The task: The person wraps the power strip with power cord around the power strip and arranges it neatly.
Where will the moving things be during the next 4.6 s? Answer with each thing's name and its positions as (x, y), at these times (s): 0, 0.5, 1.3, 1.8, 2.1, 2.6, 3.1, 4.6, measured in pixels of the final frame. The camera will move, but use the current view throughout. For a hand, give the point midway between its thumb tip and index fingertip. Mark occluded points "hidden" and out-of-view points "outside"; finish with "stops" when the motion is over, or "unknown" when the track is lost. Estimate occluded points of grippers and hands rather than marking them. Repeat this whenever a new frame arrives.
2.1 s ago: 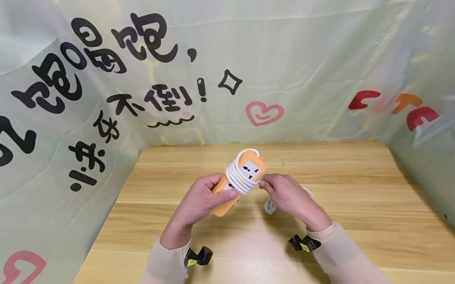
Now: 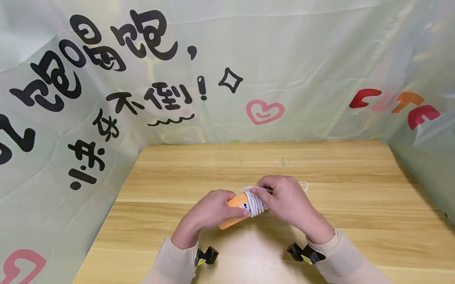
orange power strip with white cord: (247, 207) (240, 192) (237, 182) (235, 178) (236, 178) (231, 173) (234, 175) (252, 227)
left hand: (247, 214) (242, 203) (239, 191) (236, 186) (237, 186) (233, 180) (236, 182) (247, 233)
right hand: (258, 193) (258, 196) (258, 200) (257, 199) (259, 198) (261, 193) (265, 189) (261, 207)

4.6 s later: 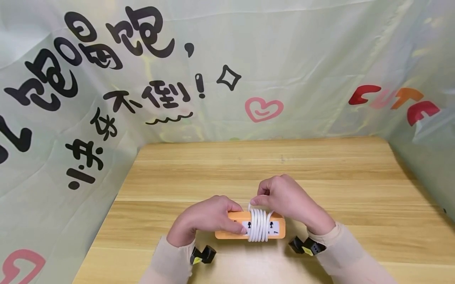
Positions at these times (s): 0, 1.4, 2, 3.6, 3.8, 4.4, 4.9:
orange power strip with white cord: (251, 226) (239, 183) (231, 172) (251, 202) (253, 221) (256, 225) (248, 202)
left hand: (246, 232) (238, 191) (231, 180) (242, 201) (248, 215) (254, 217) (250, 192)
right hand: (260, 205) (250, 197) (251, 196) (264, 198) (263, 203) (252, 200) (258, 179)

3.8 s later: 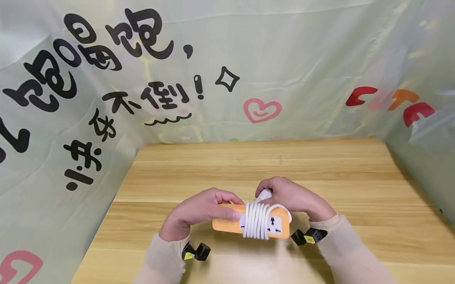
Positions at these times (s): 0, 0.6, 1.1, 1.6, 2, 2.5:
orange power strip with white cord: (252, 221) (254, 226) (246, 203) (248, 191) (254, 191) hidden
left hand: (246, 216) (253, 217) (248, 193) (244, 183) (251, 193) unknown
right hand: (261, 203) (250, 201) (256, 179) (263, 185) (260, 183) unknown

